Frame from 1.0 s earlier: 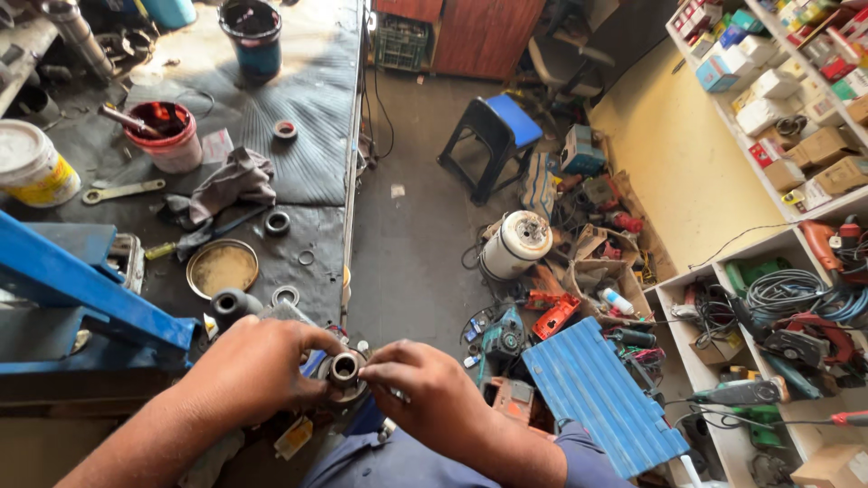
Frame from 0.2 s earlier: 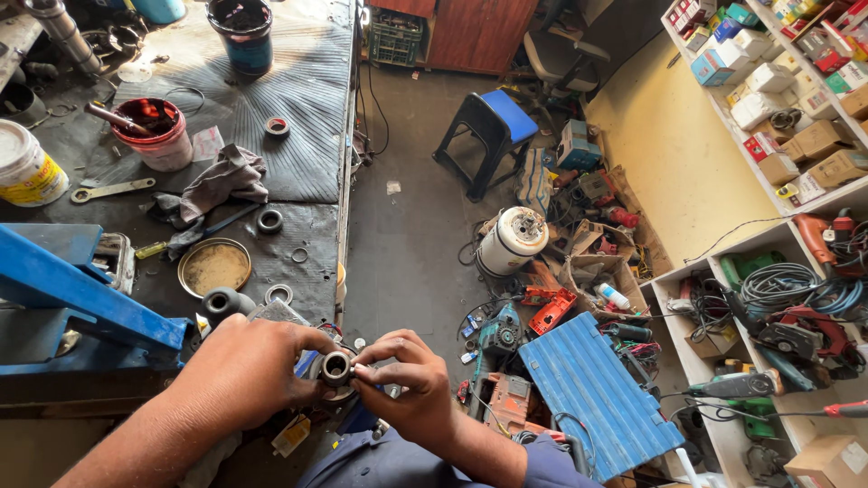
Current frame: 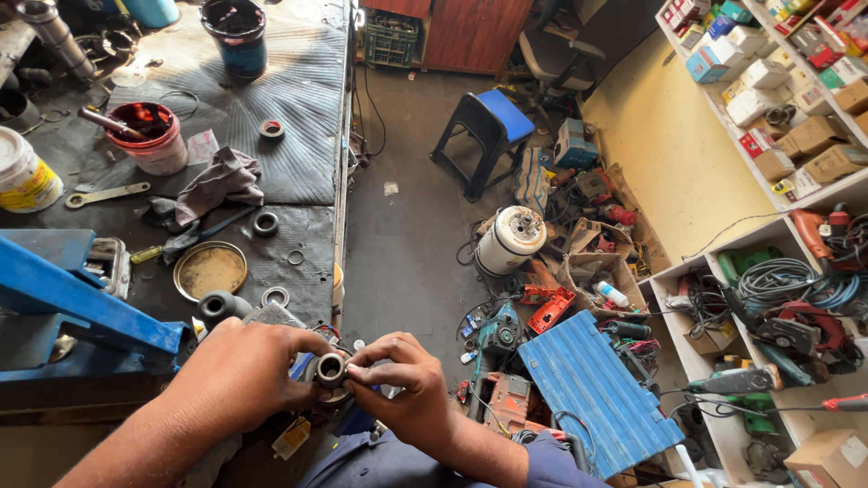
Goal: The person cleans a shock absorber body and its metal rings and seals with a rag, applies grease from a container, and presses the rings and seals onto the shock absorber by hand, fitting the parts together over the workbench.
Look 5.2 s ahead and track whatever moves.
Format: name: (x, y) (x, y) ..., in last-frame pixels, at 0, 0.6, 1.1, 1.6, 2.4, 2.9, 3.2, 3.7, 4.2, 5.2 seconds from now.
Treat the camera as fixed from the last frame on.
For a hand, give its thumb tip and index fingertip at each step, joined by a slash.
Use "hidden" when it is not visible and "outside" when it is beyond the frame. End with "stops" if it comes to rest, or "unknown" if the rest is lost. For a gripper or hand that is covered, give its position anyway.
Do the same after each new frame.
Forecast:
round metal collar ring: (328, 371) (330, 373) (331, 376) (329, 373) (331, 370) (330, 370) (330, 373) (327, 372) (329, 368) (331, 339)
left hand: (332, 399)/(334, 356) (329, 404)/(328, 362) (335, 406)/(332, 354) (324, 397)/(331, 351) (322, 391)/(333, 349) (322, 396)/(333, 354) (330, 398)/(333, 353) (322, 398)/(330, 355) (340, 414)/(333, 338) (272, 268)/(292, 253)
right hand: (352, 385)/(353, 374) (353, 396)/(352, 375) (348, 390)/(351, 368) (350, 382)/(359, 380) (348, 378)/(363, 375) (350, 385)/(360, 381) (349, 387)/(362, 383) (349, 396)/(354, 356) (358, 395)/(358, 350) (360, 302)/(354, 297)

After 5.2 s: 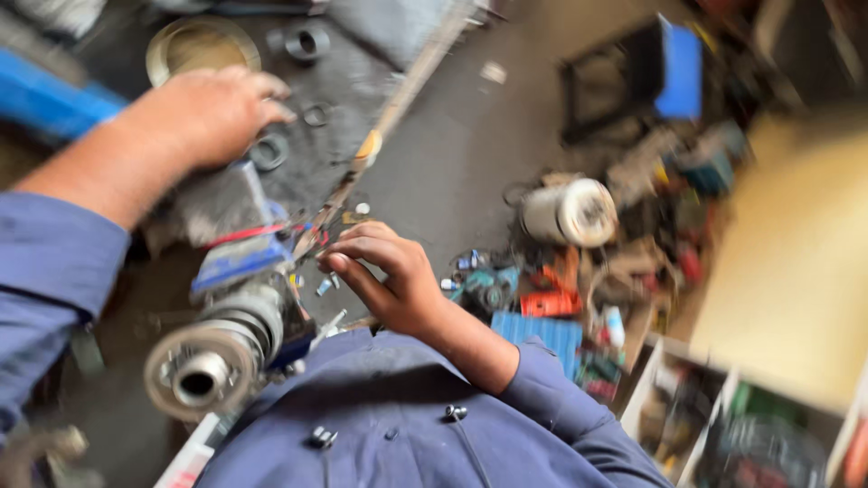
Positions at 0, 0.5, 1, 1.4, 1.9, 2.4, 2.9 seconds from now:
round metal collar ring: (201, 369) (201, 369) (201, 369) (239, 364) (202, 407) (147, 405) (188, 419)
left hand: (264, 125)/(303, 119) (215, 393)/(185, 400) (274, 365)/(184, 391) (254, 392)/(229, 307) (245, 434)/(215, 344) (227, 412)/(176, 326) (251, 412)/(215, 320)
right hand: (327, 263)/(324, 252) (292, 351)/(279, 327) (291, 338)/(265, 303) (279, 370)/(266, 273) (271, 357)/(278, 296) (257, 353)/(267, 314) (335, 253)/(325, 247)

